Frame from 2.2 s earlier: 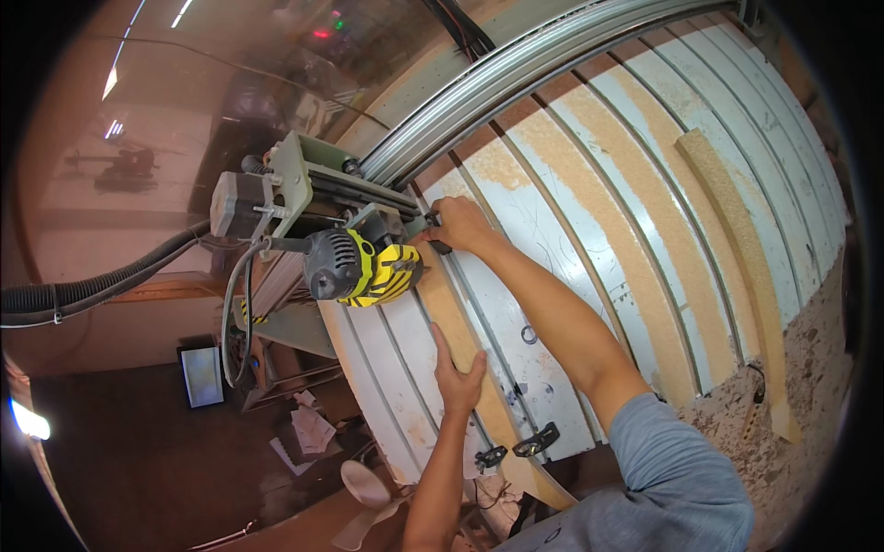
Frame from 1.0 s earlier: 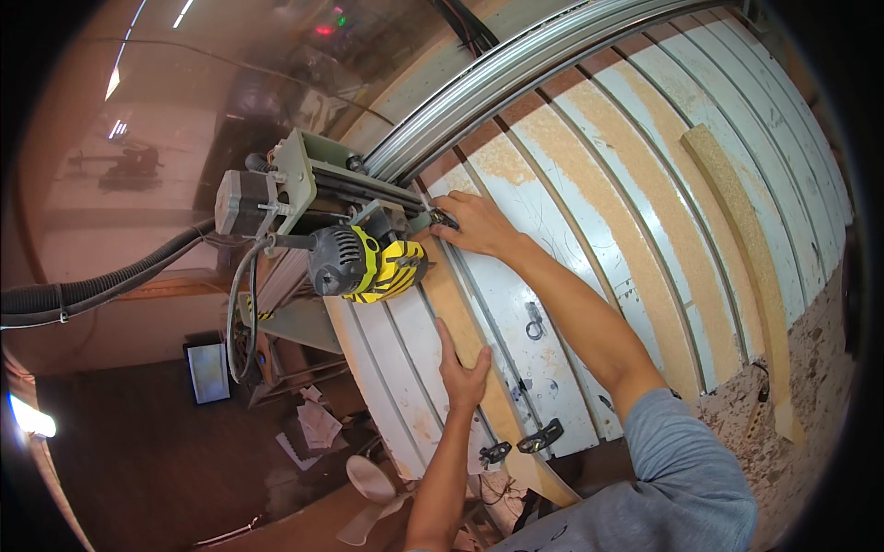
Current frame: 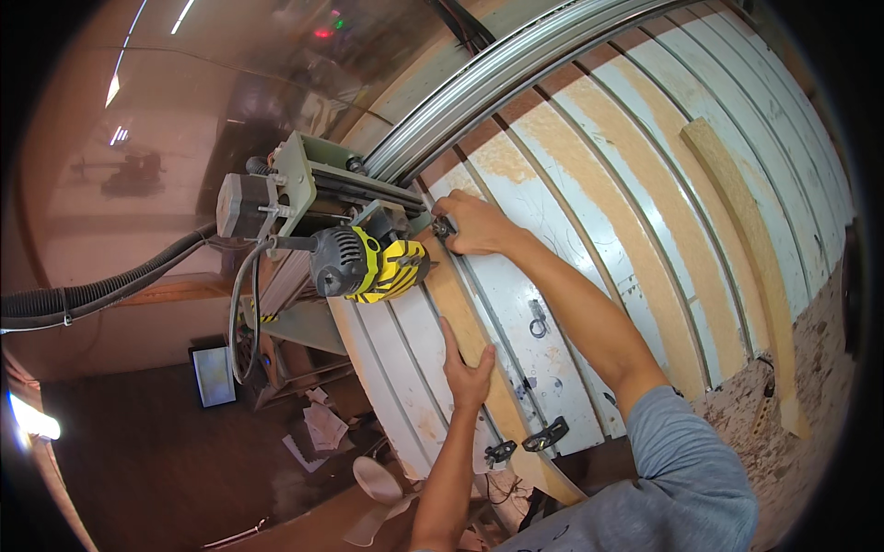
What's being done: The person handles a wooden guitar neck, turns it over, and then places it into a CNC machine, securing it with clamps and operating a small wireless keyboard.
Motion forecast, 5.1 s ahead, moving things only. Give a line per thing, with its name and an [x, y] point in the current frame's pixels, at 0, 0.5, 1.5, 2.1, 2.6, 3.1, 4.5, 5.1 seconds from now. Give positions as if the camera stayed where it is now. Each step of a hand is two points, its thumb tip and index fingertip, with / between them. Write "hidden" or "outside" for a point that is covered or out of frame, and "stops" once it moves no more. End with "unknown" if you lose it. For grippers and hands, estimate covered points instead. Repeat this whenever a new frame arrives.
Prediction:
black hold-down clamp: [443, 228] [438, 223] [433, 223] [435, 225] [430, 221] hidden [472, 191] [465, 216]
right hand: [454, 234]/[441, 216] [441, 222]/[437, 210] [444, 235]/[436, 216] [451, 226]/[435, 214] [439, 224]/[440, 209] [452, 206]/[453, 195] [475, 182]/[467, 167] [489, 229]/[489, 214]

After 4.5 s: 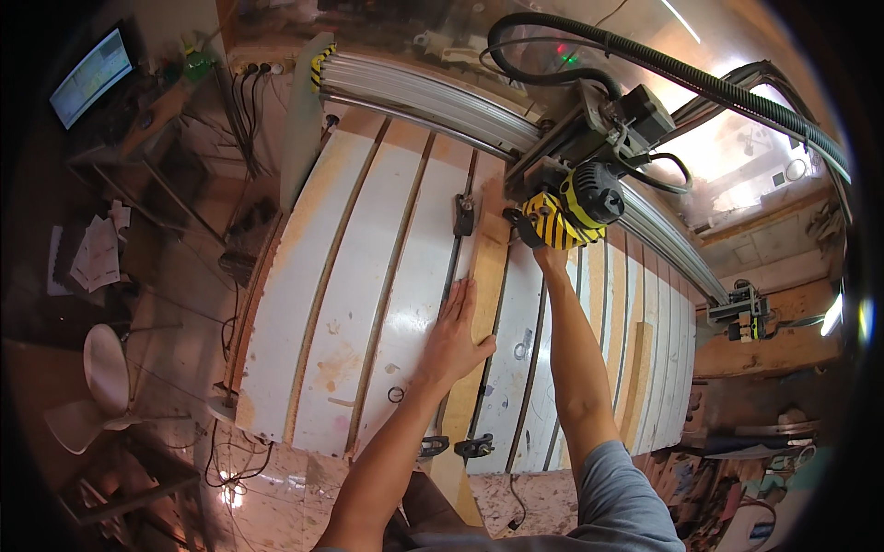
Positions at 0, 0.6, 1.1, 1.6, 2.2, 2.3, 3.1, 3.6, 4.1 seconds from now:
black hold-down clamp: [522, 226] [514, 234] [515, 236] [514, 235] [513, 235] [511, 235] [505, 229] [504, 233] [510, 235]
black hold-down clamp: [464, 214] [464, 210] [469, 203] [470, 209] [483, 209] [482, 208] [475, 208] stops
left hand: [492, 337]/[472, 281] [473, 221]/[451, 199] [472, 212]/[463, 195] [478, 223]/[476, 204] [474, 221]/[494, 200] [475, 220]/[492, 199] [480, 206]/[465, 193] [467, 218]/[465, 187] [459, 219]/[470, 200]
right hand: [535, 225]/[539, 213] [524, 259]/[530, 251] stops

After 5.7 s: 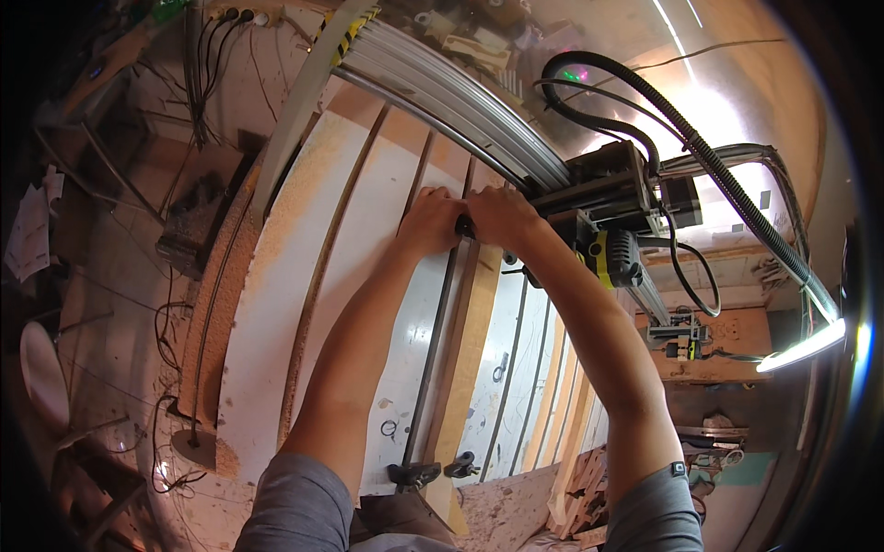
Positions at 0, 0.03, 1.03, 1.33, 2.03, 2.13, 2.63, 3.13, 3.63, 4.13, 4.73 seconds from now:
left hand: [459, 230]/[461, 219] [458, 229]/[461, 218] [460, 227]/[460, 215] [460, 227]/[460, 219] [460, 229]/[458, 219] [458, 227]/[458, 218] [460, 225]/[463, 215] [451, 230]/[460, 216] [446, 231]/[454, 214] [441, 227]/[449, 207] [437, 227]/[444, 203]
right hand: [477, 222]/[479, 218] [477, 223]/[479, 219] [476, 218]/[479, 217] [473, 230]/[474, 226] [473, 223]/[474, 221] [475, 226]/[476, 222] [473, 230]/[473, 221] [506, 335]/[501, 328] [517, 267]/[519, 251] [515, 254]/[510, 244] [506, 244]/[510, 238]

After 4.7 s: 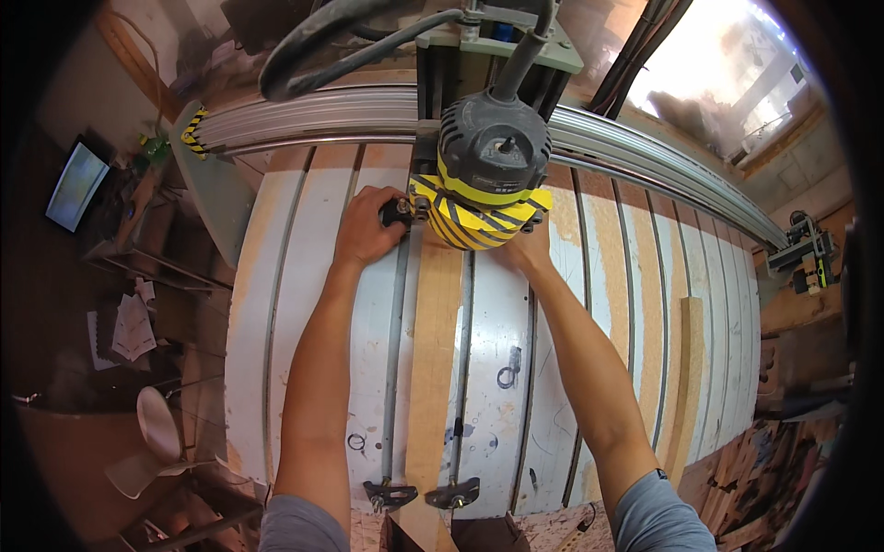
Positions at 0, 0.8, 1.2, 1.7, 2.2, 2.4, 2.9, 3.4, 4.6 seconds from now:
black hold-down clamp: hidden hidden [485, 228] [485, 228] [492, 237] [487, 234] [492, 236] [486, 239] [484, 207]
left hand: [399, 224]/[399, 198] [406, 213]/[401, 198] [375, 282]/[347, 242] [270, 509]/[253, 490] outside outside outside outside outside
right hand: [486, 211]/[494, 202] [553, 304]/[557, 313] [574, 419]/[575, 428] [534, 341]/[536, 332] [461, 237]/[465, 221] [463, 238]/[462, 222] [472, 234]/[470, 226] [458, 239]/[460, 236] [391, 452]/[393, 440]

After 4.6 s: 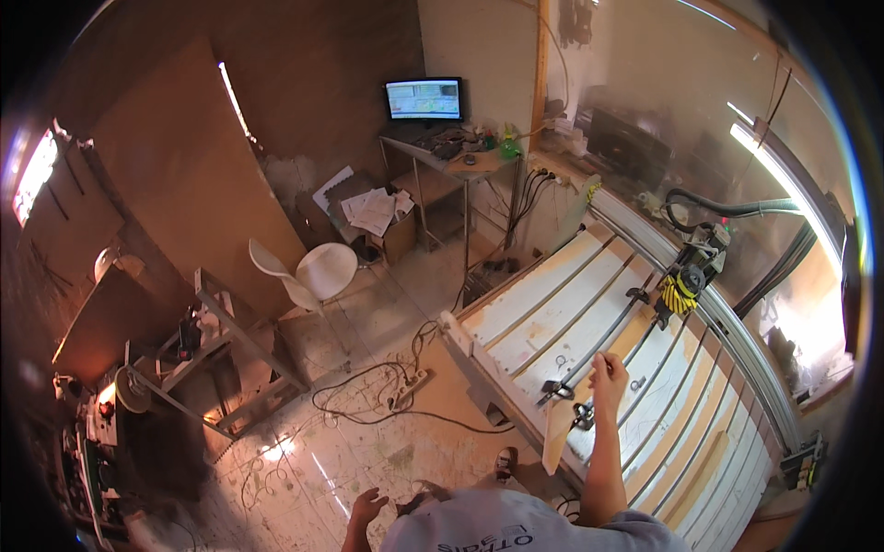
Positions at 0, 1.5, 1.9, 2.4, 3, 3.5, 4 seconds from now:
small black wireless keyboard: [447, 149] [447, 149] [447, 149] [447, 149] [447, 149] [444, 155] [345, 238]
left hand: [387, 500]/[375, 491] [320, 459]/[314, 451] [306, 418]/[306, 410] [298, 356]/[299, 352] [332, 260]/[331, 270] [335, 235]/[338, 249] [351, 218]/[365, 238]
right hand: [597, 356]/[593, 358] [380, 384]/[384, 377] [381, 341]/[391, 340] [382, 265]/[394, 274] [432, 160]/[458, 165] [434, 168]/[459, 162] [341, 258]/[366, 231]

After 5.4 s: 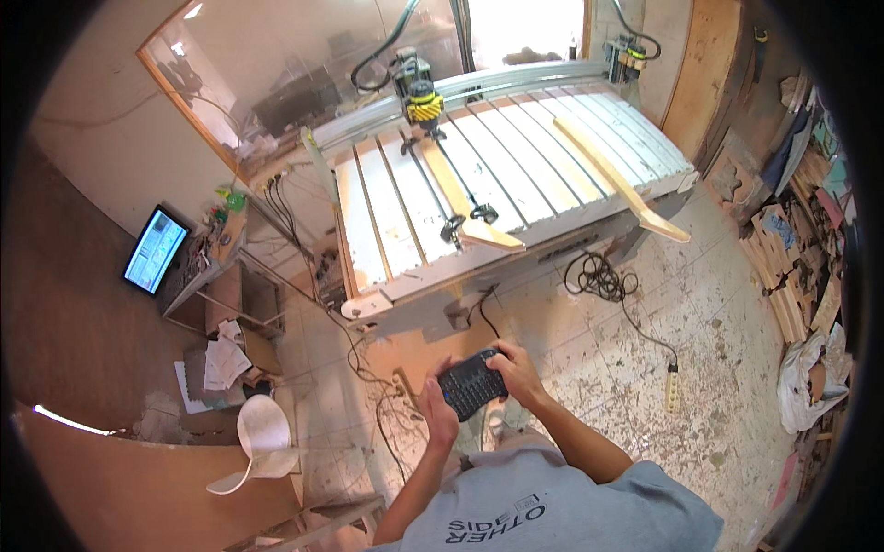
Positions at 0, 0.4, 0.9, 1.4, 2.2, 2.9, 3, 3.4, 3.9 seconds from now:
small black wireless keyboard: [472, 384] [494, 389] [523, 384] [546, 367] [542, 249] [553, 220] [555, 215] [544, 215] [538, 226]
left hand: [427, 377]/[448, 357] [449, 377]/[469, 359] [482, 371]/[497, 356] [503, 347]/[519, 334] [494, 235]/[518, 235] [514, 210]/[530, 212] [514, 207]/[530, 209] [508, 211]/[521, 211] [517, 212]/[525, 214]
right hand: [491, 361]/[484, 358] [512, 367]/[504, 365] [534, 362]/[525, 360] [565, 344]/[551, 345] [578, 268]/[550, 255] [587, 237]/[560, 227] [587, 230]/[559, 222] [580, 229]/[552, 226] [572, 225]/[551, 245]

